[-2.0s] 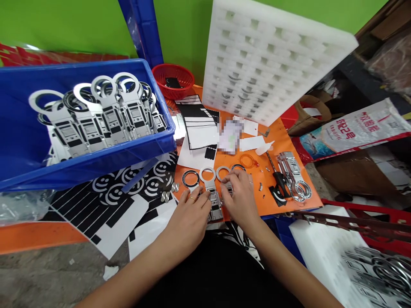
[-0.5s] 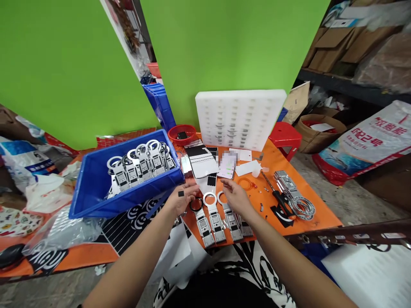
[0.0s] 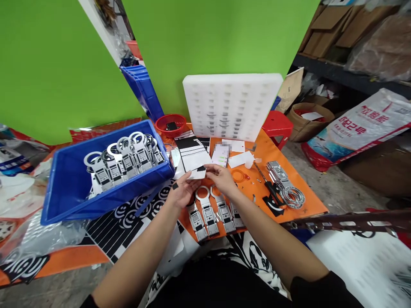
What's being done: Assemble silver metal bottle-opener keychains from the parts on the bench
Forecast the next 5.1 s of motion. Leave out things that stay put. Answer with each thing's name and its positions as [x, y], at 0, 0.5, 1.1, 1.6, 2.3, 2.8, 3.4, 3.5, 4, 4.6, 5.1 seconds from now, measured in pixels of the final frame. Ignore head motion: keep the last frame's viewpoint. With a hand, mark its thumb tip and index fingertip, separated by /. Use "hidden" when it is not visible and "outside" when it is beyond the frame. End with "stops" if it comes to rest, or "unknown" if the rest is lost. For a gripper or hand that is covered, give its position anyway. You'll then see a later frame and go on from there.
white backing sheet: [195, 173] [187, 174] [183, 172] [185, 176] stops
small black pad of adhesive strips: [202, 169] [199, 167] [198, 168] [217, 161] [219, 224] [228, 226] [235, 231] hidden hidden hidden hidden
left hand: [193, 171]/[195, 171] [198, 172]/[195, 168] [197, 173]/[193, 166] [178, 188]/[178, 187] [226, 223]/[226, 225] [233, 225]/[237, 233] [241, 230]/[244, 226] [248, 238]/[248, 236] [250, 238]/[245, 235] stops
right hand: [208, 173]/[203, 166] [200, 170]/[196, 163] [196, 170]/[195, 168] [219, 157]/[217, 159] [228, 229]/[225, 219] [237, 224]/[238, 227] [247, 201]/[249, 207] [244, 199]/[248, 205] [242, 199]/[244, 204] stops

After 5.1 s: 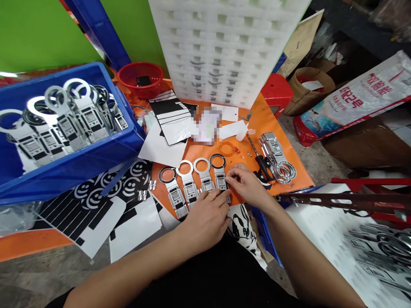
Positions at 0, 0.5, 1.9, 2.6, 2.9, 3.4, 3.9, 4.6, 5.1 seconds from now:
left hand: [232, 217]/[228, 210] [231, 216]/[228, 208] [227, 216]/[228, 210] [214, 200]/[218, 205] [213, 207]/[216, 209] [220, 216]/[218, 216] [220, 216]/[218, 216] [221, 217]/[218, 214] [220, 216]/[219, 212]
right hand: [227, 176]/[228, 181] [228, 177]/[227, 180] [242, 185]/[228, 177] [220, 207]/[220, 210] [223, 179]/[225, 185] [218, 178]/[220, 183] [218, 177]/[219, 183] [218, 178]/[218, 178] [230, 187]/[214, 182]

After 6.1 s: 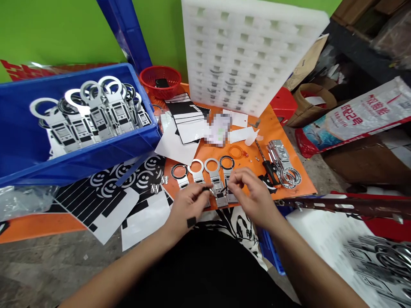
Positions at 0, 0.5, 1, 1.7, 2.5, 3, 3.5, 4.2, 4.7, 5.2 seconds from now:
left hand: [211, 191]/[216, 194] [224, 214]/[225, 216] [224, 214]/[225, 216] [223, 213]/[224, 213] [223, 212]/[225, 210] [222, 213]/[223, 210] [224, 219]/[223, 214] [227, 222]/[223, 214] stops
right hand: [229, 185]/[230, 190] [224, 179]/[227, 185] [223, 179]/[225, 184] [223, 179]/[224, 184] [224, 180]/[222, 183] [228, 179]/[220, 176] [230, 180]/[222, 182] [227, 180]/[222, 183] [226, 181]/[227, 184] [225, 181]/[227, 185]

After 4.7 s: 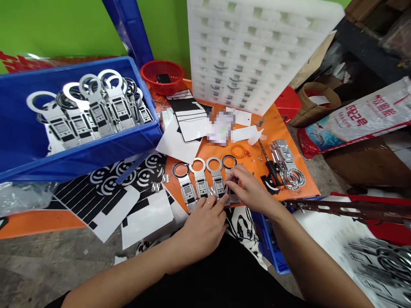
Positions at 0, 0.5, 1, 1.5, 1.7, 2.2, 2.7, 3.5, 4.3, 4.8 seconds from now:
left hand: [228, 223]/[224, 214] [229, 223]/[224, 215] [229, 221]/[225, 212] [230, 221]/[224, 213] [230, 221]/[225, 213] [229, 222]/[224, 212] [230, 221]/[224, 211] [230, 220]/[225, 209] [227, 220]/[224, 209] [208, 216]/[204, 215]
right hand: [228, 180]/[230, 184] [227, 180]/[229, 185] [226, 179]/[228, 183] [227, 179]/[228, 183] [227, 179]/[229, 183] [227, 179]/[229, 184] [227, 179]/[228, 183] [226, 179]/[226, 183] [234, 186]/[223, 182] [223, 153]/[209, 137]

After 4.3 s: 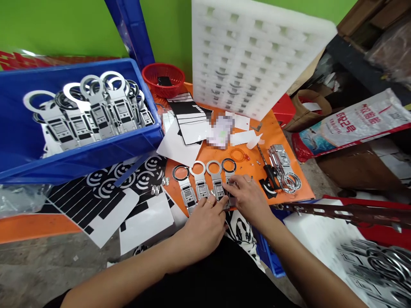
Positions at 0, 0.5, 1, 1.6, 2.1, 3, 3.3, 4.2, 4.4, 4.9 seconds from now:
small black pad of adhesive strips: hidden hidden [177, 198] [188, 204] hidden hidden hidden hidden hidden [199, 208]
left hand: [228, 223]/[224, 213] [209, 219]/[205, 219] [182, 200]/[193, 199] [193, 204]/[203, 208] [221, 227]/[218, 224] [220, 224]/[216, 220] [219, 224]/[216, 218] [218, 224]/[216, 216] [217, 223]/[218, 219] [201, 209]/[213, 212]
right hand: [234, 190]/[223, 186] [224, 156]/[210, 141] [210, 167]/[202, 157] [213, 208]/[211, 212] [217, 184]/[221, 191] [214, 183]/[218, 189] [215, 184]/[218, 189] [224, 185]/[216, 180] [227, 191]/[214, 188] [206, 206]/[205, 210]

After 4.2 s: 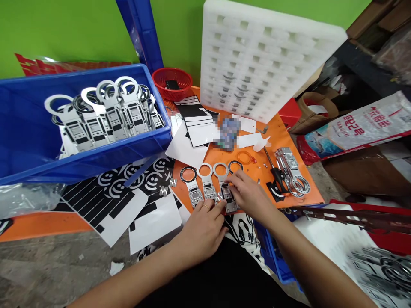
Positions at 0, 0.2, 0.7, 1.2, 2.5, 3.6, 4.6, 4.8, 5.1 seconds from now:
small black pad of adhesive strips: hidden hidden [209, 209] [202, 204] hidden hidden [203, 211] [198, 211] [197, 207]
left hand: [226, 226]/[223, 218] [226, 225]/[226, 221] [211, 210]/[223, 214] [203, 206]/[209, 214] [217, 222]/[215, 220] [216, 221]/[215, 218] [206, 212]/[217, 213] [200, 209]/[211, 213] [197, 211]/[204, 211]
right hand: [232, 186]/[224, 182] [235, 193]/[222, 189] [216, 207]/[215, 211] [221, 193]/[222, 198] [216, 185]/[217, 189] [216, 185]/[215, 187] [209, 208]/[206, 207] [207, 212]/[204, 216] [210, 188]/[213, 194]

